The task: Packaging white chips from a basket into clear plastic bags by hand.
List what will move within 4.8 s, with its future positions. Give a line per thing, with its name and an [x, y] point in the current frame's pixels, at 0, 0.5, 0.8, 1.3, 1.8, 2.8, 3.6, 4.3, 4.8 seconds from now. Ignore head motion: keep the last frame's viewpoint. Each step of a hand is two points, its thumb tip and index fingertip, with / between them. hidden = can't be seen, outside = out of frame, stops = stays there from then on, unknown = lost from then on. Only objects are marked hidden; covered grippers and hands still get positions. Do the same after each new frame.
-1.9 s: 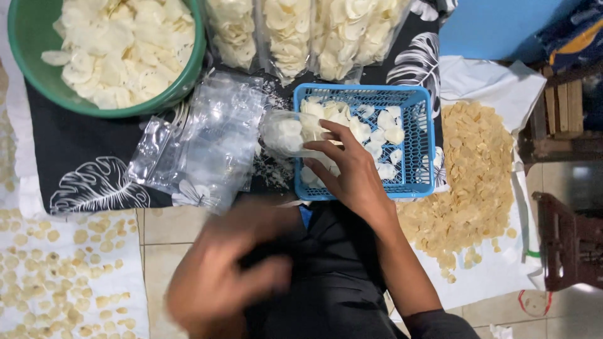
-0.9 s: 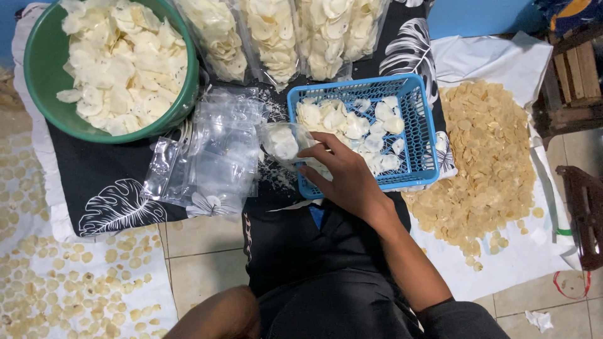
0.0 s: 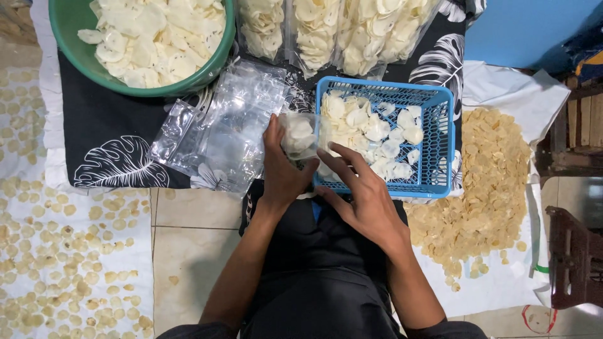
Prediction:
clear plastic bag of chips: [300, 136] [302, 139] [300, 143] [301, 140] [305, 140] [312, 142] [312, 139] [313, 137] [302, 132]
left hand: [317, 157]/[273, 116] [319, 160]/[275, 115] [317, 148]/[273, 116] [314, 150]/[283, 119] [318, 148]/[282, 113] [314, 151]/[285, 114] [313, 152]/[288, 113] [312, 151]/[288, 113] [311, 151]/[282, 110]
right hand: [318, 188]/[317, 154] [327, 184]/[327, 157] [339, 179]/[343, 153] [362, 131]/[359, 115] [385, 132]/[389, 128] [364, 130]/[364, 121] [342, 143]/[337, 142] [364, 144]/[334, 140] [415, 139]/[400, 131]

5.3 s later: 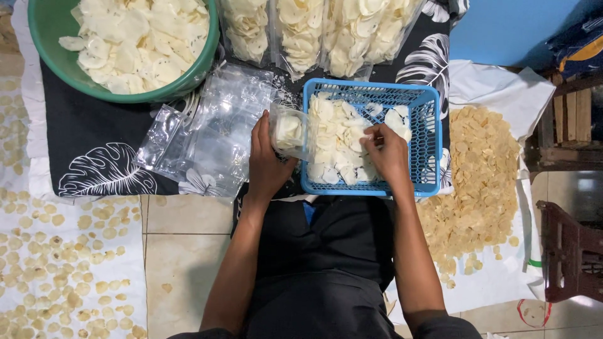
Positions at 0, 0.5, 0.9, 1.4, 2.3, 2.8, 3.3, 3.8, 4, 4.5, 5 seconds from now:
small bunch of white chips: hidden hidden hidden hidden hidden hidden hidden [381, 137] [372, 144] [370, 145] [381, 137]
right hand: [363, 143]/[367, 135] [377, 139]/[374, 127] [378, 138]/[377, 132] [320, 127]/[319, 116] [357, 135]/[350, 125] [376, 135]/[371, 128] [373, 146]/[373, 135] [387, 141]/[382, 128] [381, 146]/[373, 131] [375, 149]/[374, 138] [385, 139]/[382, 126]

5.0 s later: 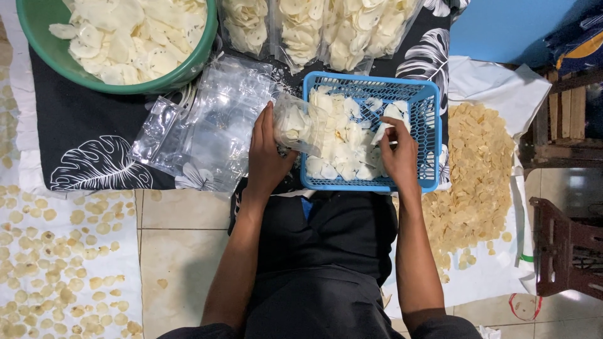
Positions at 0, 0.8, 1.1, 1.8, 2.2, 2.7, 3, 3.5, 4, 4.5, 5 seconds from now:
small bunch of white chips: [381, 132] [358, 148] [350, 153] [329, 128] hidden hidden hidden hidden hidden hidden hidden
white chip: hidden hidden hidden hidden hidden hidden hidden [333, 118] [324, 93] hidden hidden
right hand: [385, 134]/[382, 121] [349, 158]/[348, 149] [353, 155]/[354, 148] [337, 128]/[341, 122] [354, 116]/[344, 114] [329, 145]/[324, 131] [333, 129]/[331, 125] [338, 125]/[345, 110] [306, 100]/[306, 104] [303, 114]/[302, 116] [323, 143]/[322, 129]

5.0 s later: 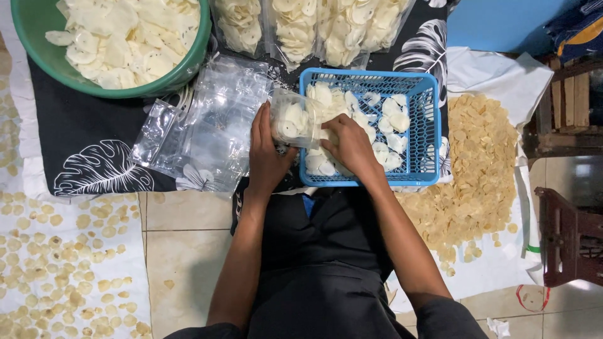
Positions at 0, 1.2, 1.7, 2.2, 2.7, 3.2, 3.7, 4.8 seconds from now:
right hand: [324, 142]/[322, 128] [331, 134]/[327, 129] [327, 135]/[326, 128] [341, 130]/[337, 123] [319, 111]/[317, 105] [302, 135]/[307, 135] [301, 127]/[308, 131] [302, 158]/[306, 137]

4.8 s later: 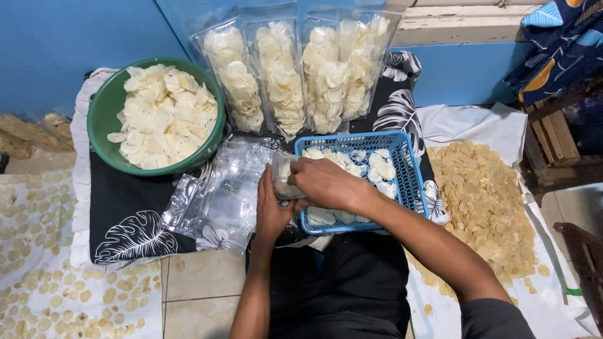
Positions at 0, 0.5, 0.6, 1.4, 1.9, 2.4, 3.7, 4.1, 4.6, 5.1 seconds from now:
clear plastic bag of chips: [284, 175] [282, 167] [283, 167] [294, 185] [298, 185] [297, 183] [293, 179] [299, 178] [295, 177] [292, 175]
small bunch of white chips: hidden hidden hidden [377, 166] [364, 179] [361, 181] hidden hidden hidden hidden
right hand: [297, 204]/[300, 187] [293, 180]/[292, 182] [296, 184]/[294, 183] [374, 174]/[383, 161] [359, 187]/[362, 174] [362, 186]/[360, 172] [304, 172]/[300, 182] [307, 172]/[308, 171] [313, 172]/[310, 171] [307, 167]/[308, 169]

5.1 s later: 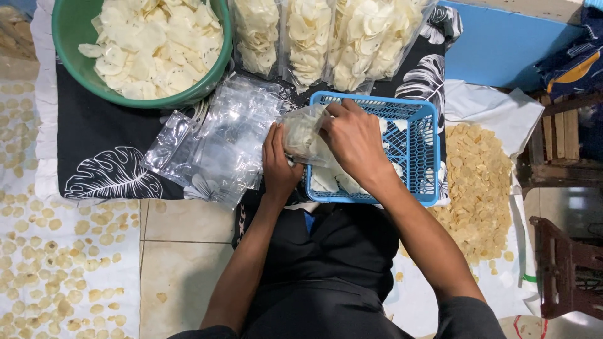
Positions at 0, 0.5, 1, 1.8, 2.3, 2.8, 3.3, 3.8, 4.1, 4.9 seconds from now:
clear plastic bag of chips: [304, 134] [324, 132] [317, 130] [316, 130] [316, 129] [316, 129] [312, 132] [314, 133] [318, 138] [311, 144]
small bunch of white chips: hidden hidden hidden [377, 157] [369, 166] [366, 135] hidden hidden hidden hidden
right hand: [324, 128]/[326, 130] [368, 130]/[368, 124] [365, 178]/[368, 156] [383, 155]/[385, 156] [371, 169]/[372, 162] [374, 142]/[367, 132] [336, 150]/[334, 148] [335, 155]/[333, 158] [361, 140]/[361, 133] [350, 161]/[332, 160]

